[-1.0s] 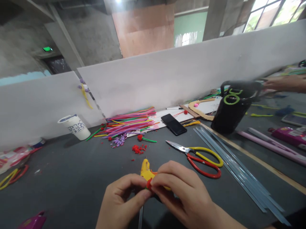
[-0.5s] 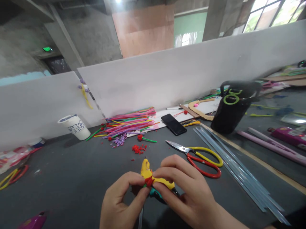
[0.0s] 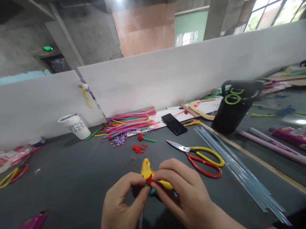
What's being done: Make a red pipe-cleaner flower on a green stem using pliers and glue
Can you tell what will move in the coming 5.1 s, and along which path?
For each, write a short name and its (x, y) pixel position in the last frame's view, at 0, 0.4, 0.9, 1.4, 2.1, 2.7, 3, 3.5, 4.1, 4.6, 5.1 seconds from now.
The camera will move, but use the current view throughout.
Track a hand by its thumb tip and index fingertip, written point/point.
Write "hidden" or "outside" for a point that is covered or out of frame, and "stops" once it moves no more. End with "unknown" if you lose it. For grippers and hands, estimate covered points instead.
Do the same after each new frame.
red pipe-cleaner flower on green stem: (148, 182) (148, 180) (142, 176) (137, 174) (139, 174) (148, 180) (149, 178) (148, 185) (148, 188) (149, 191) (149, 188)
left hand: (147, 185)/(149, 190) (146, 184)/(148, 188) (147, 178)/(142, 177) (142, 168)/(141, 168) (140, 165)/(141, 170) (147, 171)/(149, 178) (148, 173)/(148, 176) (148, 184)/(145, 183) (151, 191)/(146, 189) (149, 195)/(146, 191) (149, 191)/(145, 188)
right hand: (157, 183)/(153, 184) (156, 181)/(153, 183) (153, 177)/(154, 178) (173, 151)/(175, 164) (163, 159)/(160, 171) (156, 171)/(153, 174) (157, 173)/(153, 171) (154, 185)/(154, 184) (158, 192)/(153, 197) (158, 192)/(155, 198) (159, 190)/(154, 194)

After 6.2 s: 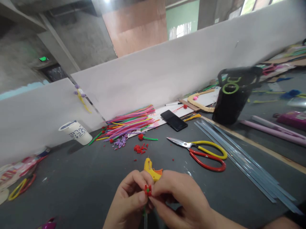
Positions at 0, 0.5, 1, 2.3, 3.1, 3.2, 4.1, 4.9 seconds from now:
red pipe-cleaner flower on green stem: (147, 191) (147, 191) (147, 191) (147, 199) (147, 199) (147, 199) (145, 184) (141, 176)
left hand: (147, 195)/(145, 194) (147, 194)/(144, 193) (147, 195)/(144, 194) (147, 203)/(146, 197) (148, 203)/(144, 200) (148, 203)/(144, 200) (147, 185)/(145, 187) (141, 175)/(139, 178)
right hand: (155, 193)/(155, 204) (156, 193)/(154, 203) (157, 195)/(156, 202) (155, 197)/(156, 204) (155, 195)/(156, 205) (155, 195)/(158, 204) (160, 184)/(154, 187) (174, 144)/(183, 164)

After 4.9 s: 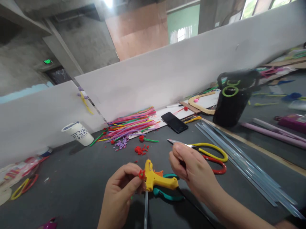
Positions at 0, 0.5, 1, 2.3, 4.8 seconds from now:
red pipe-cleaner flower on green stem: (142, 176) (146, 191) (146, 191) (127, 168) (127, 179)
yellow hot glue gun: (153, 179) (153, 179) (153, 179) (158, 160) (165, 184)
left hand: (141, 176)/(139, 179) (145, 190)/(144, 189) (145, 186)/(144, 184) (129, 156)/(128, 157) (129, 173)/(127, 176)
right hand: (173, 146)/(182, 165) (151, 187)/(150, 192) (150, 189)/(154, 192) (159, 166)/(158, 167) (153, 194)/(158, 203)

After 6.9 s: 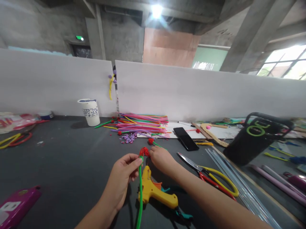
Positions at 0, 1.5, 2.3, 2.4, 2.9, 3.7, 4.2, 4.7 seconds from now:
red pipe-cleaner flower on green stem: (141, 168) (149, 175) (152, 175) (153, 175) (154, 176) (153, 176) (155, 178) (156, 177)
small red pipe-cleaner petal: hidden (152, 161) (156, 169) (156, 169) hidden hidden hidden hidden
left hand: (143, 159)/(139, 162) (153, 170)/(149, 173) (156, 174)/(150, 176) (156, 176)/(151, 178) (158, 176)/(152, 181) (159, 176)/(152, 177) (161, 178)/(155, 180) (161, 178)/(156, 182)
right hand: (146, 159)/(145, 154) (156, 161)/(153, 164) (165, 176)/(159, 174) (166, 176)/(159, 173) (167, 178)/(159, 176) (167, 173)/(164, 175) (166, 181)/(160, 182) (167, 179)/(159, 182)

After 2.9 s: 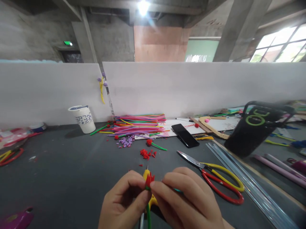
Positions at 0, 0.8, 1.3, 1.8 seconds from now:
right hand: (163, 190)/(153, 189) (162, 184)/(159, 187) (162, 193)/(156, 196) (163, 190)/(155, 195)

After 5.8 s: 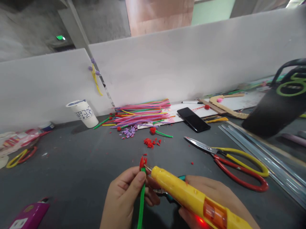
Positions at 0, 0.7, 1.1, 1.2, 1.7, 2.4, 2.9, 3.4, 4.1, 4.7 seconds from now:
red pipe-cleaner flower on green stem: (143, 176) (143, 175) (143, 175) (144, 175) (130, 169) (134, 169) (139, 176) (132, 174) (144, 182) (144, 181)
yellow hot glue gun: (191, 198) (191, 199) (188, 197) (185, 195) (156, 187) (156, 190) stops
small red pipe-cleaner petal: hidden hidden hidden hidden hidden (155, 142) (151, 165) (145, 164) (149, 164) hidden
left hand: (147, 169)/(152, 186) (147, 170)/(152, 184) (147, 170)/(151, 184) (146, 169)/(150, 184) (131, 155)/(137, 160) (136, 156)/(142, 161) (143, 165)/(149, 162) (134, 162)/(139, 167) (150, 171)/(151, 183) (148, 172)/(153, 180)
right hand: (178, 204)/(186, 219) (179, 203)/(191, 217) (177, 204)/(189, 217) (176, 202)/(190, 215) (169, 195)/(166, 188) (152, 146)/(153, 140) (156, 166)/(150, 162) (146, 164)/(150, 167) (154, 163)/(155, 170) (156, 169)/(154, 174)

